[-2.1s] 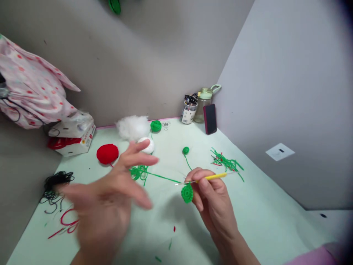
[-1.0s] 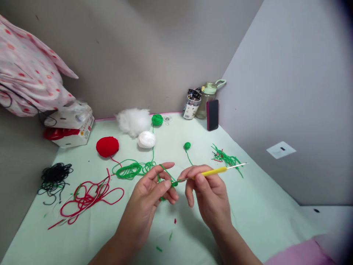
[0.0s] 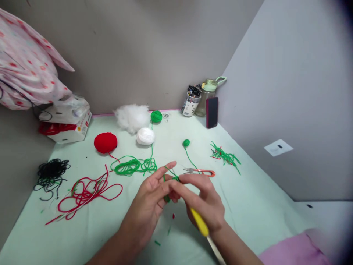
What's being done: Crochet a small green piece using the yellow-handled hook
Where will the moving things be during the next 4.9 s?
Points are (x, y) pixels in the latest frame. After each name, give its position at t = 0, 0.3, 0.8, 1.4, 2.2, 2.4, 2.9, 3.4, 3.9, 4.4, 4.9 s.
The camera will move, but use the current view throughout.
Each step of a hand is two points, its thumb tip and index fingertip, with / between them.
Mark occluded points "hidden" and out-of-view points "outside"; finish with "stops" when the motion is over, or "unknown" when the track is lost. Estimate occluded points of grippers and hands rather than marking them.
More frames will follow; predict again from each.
yellow-handled crochet hook: (197, 218) (213, 171) (207, 175) (209, 175) (213, 166) (214, 167) (195, 222) (209, 185) (206, 175) (214, 187) (217, 174)
left hand: (178, 176)/(175, 162) (171, 171)/(169, 157) (179, 179)/(175, 163) (177, 176)/(174, 162) (176, 176)/(173, 159) (176, 176)/(172, 158) (177, 179)/(169, 159) (177, 175)/(172, 160) (175, 176)/(173, 161) (170, 175)/(168, 161) (173, 173)/(172, 161)
right hand: (180, 190)/(171, 187) (196, 171)/(188, 174) (187, 173)/(179, 176) (188, 173)/(181, 173) (197, 168)/(188, 173) (198, 168)/(189, 173) (180, 189)/(169, 186) (183, 179)/(175, 177) (186, 172)/(179, 173) (192, 181)/(181, 179) (196, 172)/(186, 174)

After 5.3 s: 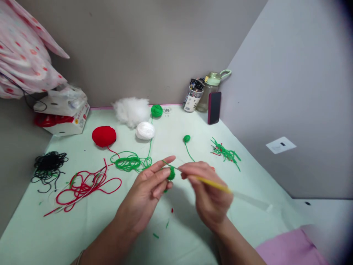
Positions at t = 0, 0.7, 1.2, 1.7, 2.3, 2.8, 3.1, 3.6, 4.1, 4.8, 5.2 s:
yellow-handled crochet hook: (213, 184) (215, 167) (222, 174) (220, 169) (216, 166) (207, 194) (208, 180) (205, 167) (211, 163) (220, 172) (190, 203)
right hand: (192, 174)/(181, 172) (197, 166)/(187, 168) (198, 170)/(187, 169) (195, 168)/(185, 167) (197, 166)/(187, 169) (186, 178)/(176, 173) (186, 171)/(178, 172) (188, 167)/(180, 168) (195, 164)/(185, 169) (198, 170)/(187, 169) (180, 181)/(168, 175)

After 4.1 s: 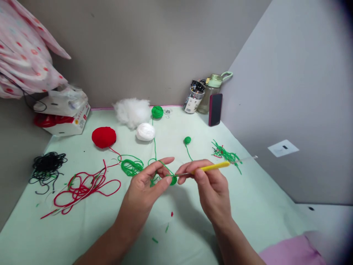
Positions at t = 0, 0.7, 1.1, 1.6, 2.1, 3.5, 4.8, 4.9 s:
yellow-handled crochet hook: (213, 167) (222, 177) (191, 208) (209, 175) (209, 165) (220, 184) (210, 163) (214, 164)
right hand: (196, 167)/(186, 173) (199, 173)/(188, 173) (180, 185)/(169, 179) (189, 173)/(181, 173) (196, 165)/(189, 171) (196, 177)/(184, 174) (198, 164)/(190, 171) (200, 166)/(191, 172)

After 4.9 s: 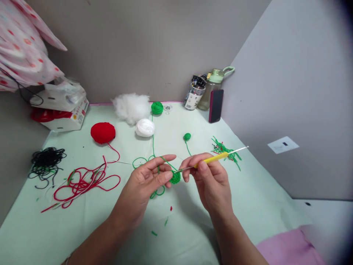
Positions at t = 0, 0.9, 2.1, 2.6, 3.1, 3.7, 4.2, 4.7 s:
yellow-handled crochet hook: (214, 158) (210, 173) (215, 176) (214, 185) (207, 168) (205, 158) (192, 205) (217, 172)
small green crochet piece: (175, 177) (179, 176) (172, 174) (169, 172) (177, 177) (172, 178) (172, 181) (170, 175)
loose tangle of green yarn: (143, 165) (159, 185) (155, 177) (161, 192) (163, 192) (164, 194) (165, 193) (169, 194)
left hand: (174, 169)/(175, 158) (175, 168)/(172, 153) (171, 170)/(171, 158) (172, 167)/(172, 154) (177, 172)/(177, 158) (182, 176)/(179, 158) (176, 167)/(175, 155) (175, 167)/(175, 156)
right hand: (200, 161)/(191, 167) (191, 168)/(182, 170) (193, 172)/(182, 172) (190, 176)/(179, 171) (191, 166)/(183, 168) (197, 159)/(190, 166) (179, 178)/(170, 173) (193, 168)/(187, 166)

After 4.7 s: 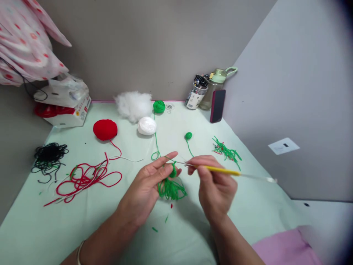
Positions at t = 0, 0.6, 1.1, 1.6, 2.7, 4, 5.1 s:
yellow-handled crochet hook: (220, 170) (228, 156) (220, 163) (211, 165) (225, 198) (213, 164) (219, 199)
small green crochet piece: (173, 172) (229, 176) (207, 189) (184, 173) (182, 190) (180, 179) (177, 178)
loose tangle of green yarn: (172, 190) (133, 171) (107, 163) stops
left hand: (178, 164)/(177, 154) (130, 136)/(129, 153) (132, 140)/(132, 151) unknown
right hand: (195, 166)/(190, 164) (230, 156)/(228, 159) (217, 167)/(213, 173) (193, 161)/(186, 161) (191, 185)/(188, 185) (200, 164)/(191, 170) (191, 184)/(180, 184)

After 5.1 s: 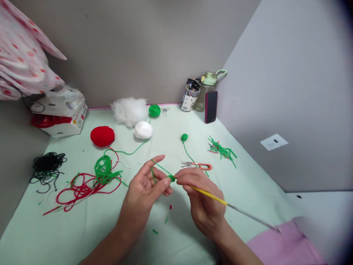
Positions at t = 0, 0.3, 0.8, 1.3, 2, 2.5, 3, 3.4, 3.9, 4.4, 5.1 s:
yellow-handled crochet hook: (210, 196) (206, 211) (206, 173) (203, 174) (217, 172) (212, 171) (211, 172) (209, 174) (205, 174) (210, 166) (216, 181)
small green crochet piece: (172, 179) (172, 180) (174, 179) (174, 181) (169, 182) (169, 183) (170, 185) (172, 186) (176, 184) (173, 182) (168, 181)
left hand: (171, 174)/(163, 157) (174, 173)/(170, 159) (173, 176)/(171, 159) (174, 177)/(172, 166) (173, 175)/(171, 168) (174, 175)/(171, 171) (174, 176)/(172, 171) (176, 177)/(168, 158) (177, 179)/(162, 153) (173, 176)/(167, 157) (173, 175)/(169, 159)
right hand: (185, 184)/(173, 184) (183, 187)/(174, 185) (188, 173)/(179, 175) (184, 172)/(178, 172) (197, 169)/(191, 170) (194, 171)/(188, 172) (191, 171)/(186, 172) (189, 174)/(182, 177) (188, 173)/(181, 175) (195, 168)/(187, 174) (191, 178)/(182, 179)

